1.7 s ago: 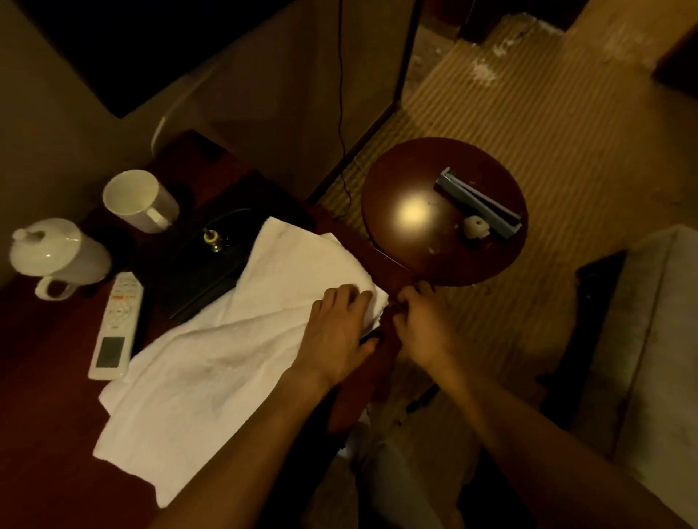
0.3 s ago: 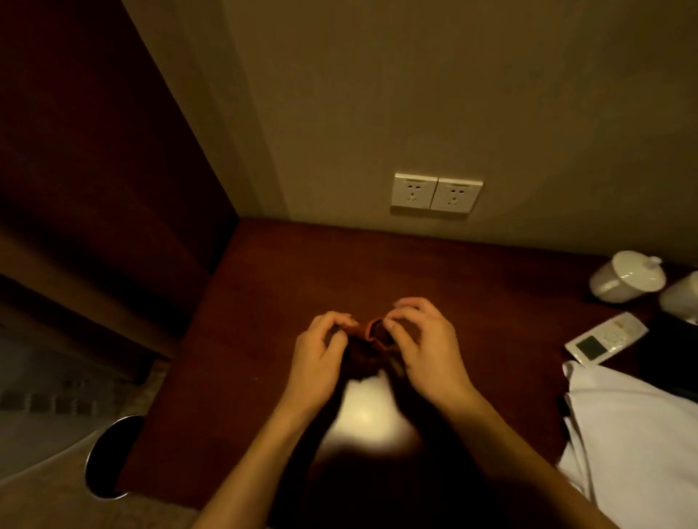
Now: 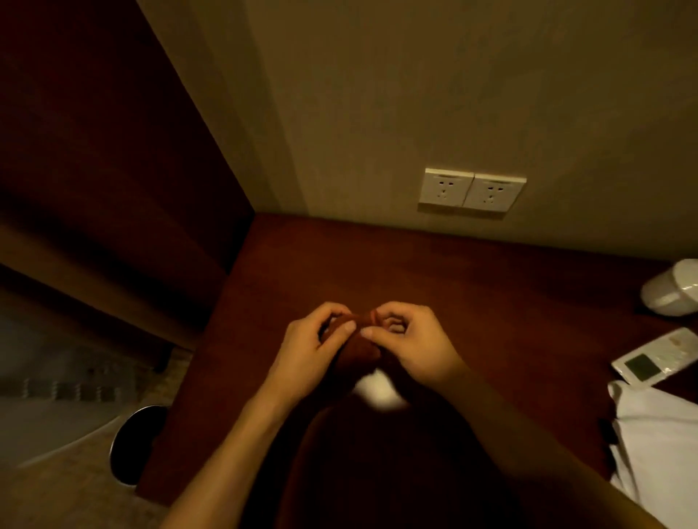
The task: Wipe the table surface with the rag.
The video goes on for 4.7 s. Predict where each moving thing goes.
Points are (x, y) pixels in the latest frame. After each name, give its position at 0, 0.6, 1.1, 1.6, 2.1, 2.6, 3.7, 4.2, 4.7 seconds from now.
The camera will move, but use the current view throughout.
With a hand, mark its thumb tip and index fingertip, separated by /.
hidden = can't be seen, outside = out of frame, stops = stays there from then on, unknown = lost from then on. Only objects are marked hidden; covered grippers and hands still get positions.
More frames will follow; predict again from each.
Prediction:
red-brown rag: (359, 340) (282, 273) (291, 301) (281, 214) (260, 284) (239, 465) (345, 245) (330, 448) (365, 453)
left hand: (353, 327)/(353, 320) (253, 296)/(263, 289) (275, 352)/(277, 310) (273, 225)/(278, 213) (252, 305)/(257, 292) (225, 504)/(239, 472) (336, 268)/(342, 256) (329, 495)/(334, 466) (369, 480)/(372, 439)
right hand: (361, 334)/(364, 324) (320, 298)/(314, 286) (280, 329)/(279, 288) (279, 240)/(282, 212) (258, 314)/(261, 292) (235, 498)/(240, 459) (348, 275)/(352, 253) (330, 495)/(342, 453) (367, 474)/(378, 436)

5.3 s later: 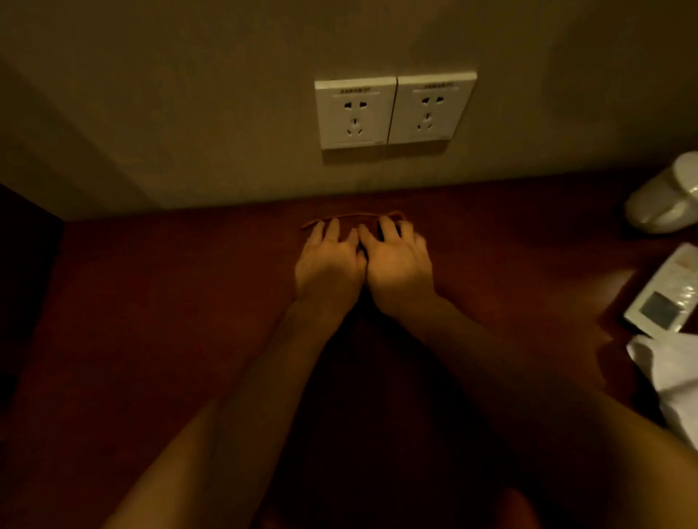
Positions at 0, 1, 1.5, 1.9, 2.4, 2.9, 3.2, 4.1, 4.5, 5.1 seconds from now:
red-brown rag: (358, 225) outside outside (417, 426) (384, 212) (420, 232) (481, 351) (485, 316) (450, 187) (506, 443)
left hand: (359, 252)/(354, 234) outside outside outside/(431, 508) (388, 245)/(387, 211) (446, 262)/(438, 235) (533, 438)/(518, 395) (540, 380)/(537, 336) (478, 204)/(472, 182) outside/(567, 509)
right hand: (361, 257)/(363, 229) outside outside outside/(437, 509) (406, 245)/(401, 221) (447, 264)/(440, 248) (535, 429)/(521, 388) (538, 372)/(529, 344) (486, 204)/(476, 196) outside/(565, 513)

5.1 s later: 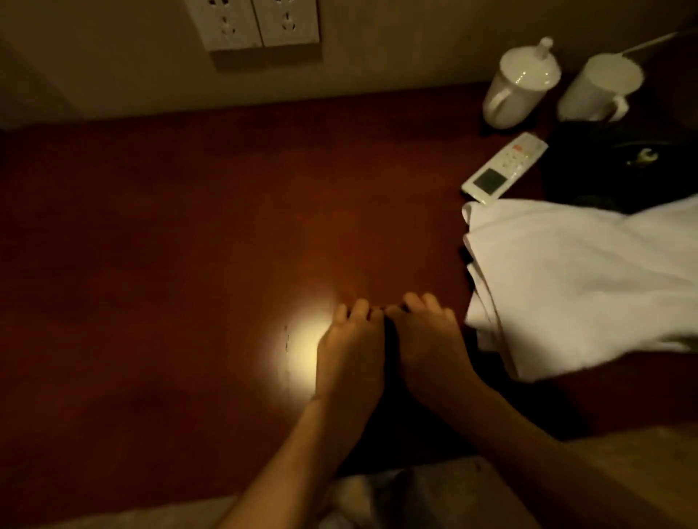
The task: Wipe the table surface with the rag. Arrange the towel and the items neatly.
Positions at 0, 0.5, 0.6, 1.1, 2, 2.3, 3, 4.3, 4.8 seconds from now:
red-brown rag: (384, 312) (412, 378) (406, 366) (368, 406) (368, 406) (368, 406) (368, 406) hidden hidden
white towel: (583, 281) (583, 281) (583, 281) (576, 281) (590, 288) (565, 295) (571, 284) (27, 353) (93, 342)
left hand: (377, 331)/(383, 317) (427, 464)/(432, 425) (418, 441)/(420, 397) (558, 279)/(502, 268) (585, 220)/(590, 211) (556, 199)/(520, 174) (599, 230)/(545, 229) unknown
right hand: (382, 322)/(381, 319) (449, 449)/(431, 414) (443, 425)/(427, 394) outside outside outside outside outside outside/(3, 232)

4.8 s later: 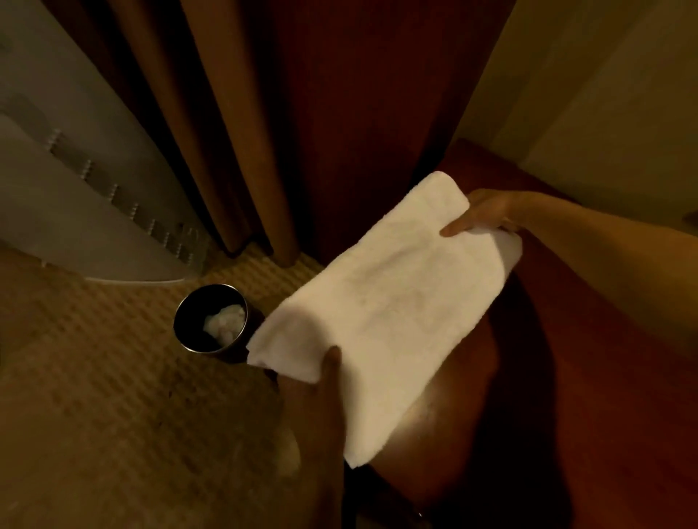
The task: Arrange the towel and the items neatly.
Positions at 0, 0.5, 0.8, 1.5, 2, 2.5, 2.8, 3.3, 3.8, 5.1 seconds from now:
white towel: (387, 311) (380, 306) (459, 247) stops
black tissue box: hidden hidden hidden outside outside outside outside (548, 180) (510, 179) hidden
right hand: (437, 239)/(446, 221) (443, 244)/(475, 190) (642, 357)/outside outside outside outside outside (614, 175)/(650, 182) (560, 174)/(598, 180) outside

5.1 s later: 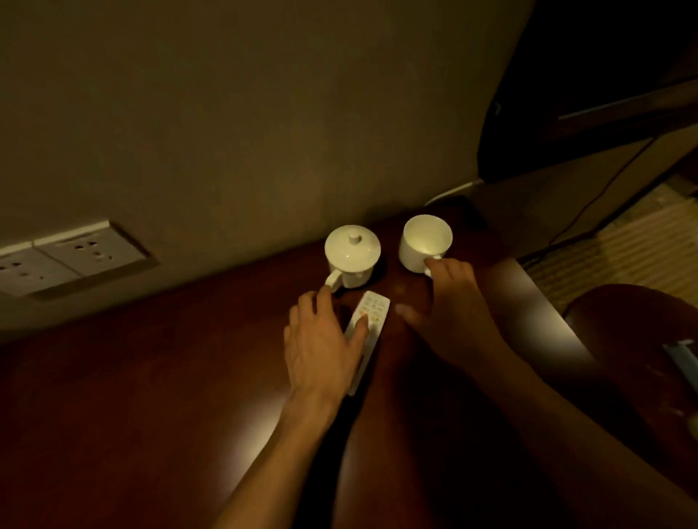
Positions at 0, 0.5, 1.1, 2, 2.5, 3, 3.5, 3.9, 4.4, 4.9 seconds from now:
white lidded cup: (352, 256) (352, 253) (287, 274) outside outside outside stops
white open mug: (425, 243) (425, 243) (361, 256) (32, 347) (63, 333) stops
white remote control: (366, 333) (366, 333) (366, 333) (366, 333) (366, 333) (366, 333) (361, 324) (365, 328) (337, 345) (100, 403)
left hand: (366, 311)/(327, 279) (342, 262)/(343, 280) (258, 293)/(275, 307) outside outside (63, 356)/(38, 334) (320, 346)/(296, 312) (371, 343)/(334, 307) (337, 367)/(322, 341) (70, 443)/(56, 393)
right hand: (399, 307)/(424, 263) (432, 258)/(431, 268) (363, 280)/(360, 294) (18, 371)/(14, 398) (44, 359)/(59, 373) (169, 348)/(210, 319) (328, 348)/(352, 314) (361, 345)/(372, 292) (349, 345)/(339, 313) (108, 418)/(87, 372)

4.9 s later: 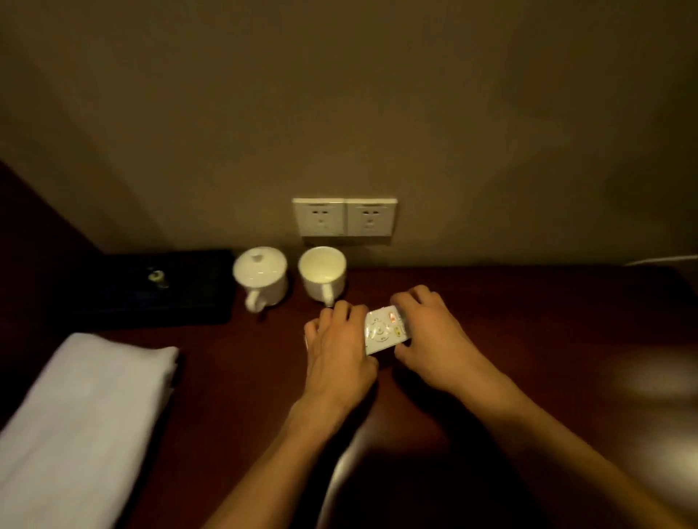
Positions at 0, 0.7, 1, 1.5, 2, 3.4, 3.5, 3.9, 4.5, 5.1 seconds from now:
white remote control: (377, 330) (220, 322) (215, 315) (166, 299) (144, 294) (138, 290) stops
left hand: (367, 350)/(367, 309) (207, 335)/(205, 292) (200, 326)/(201, 285) (154, 298)/(160, 266) (127, 295)/(136, 265) (157, 319)/(152, 283) (160, 330)/(156, 296) (274, 410)/(273, 383) outside outside
right hand: (395, 342)/(385, 302) (234, 324)/(228, 290) (225, 317)/(221, 281) (164, 304)/(171, 275) (148, 296)/(152, 270) (186, 319)/(197, 294) (207, 327)/(218, 302) (415, 430)/(423, 374) outside outside

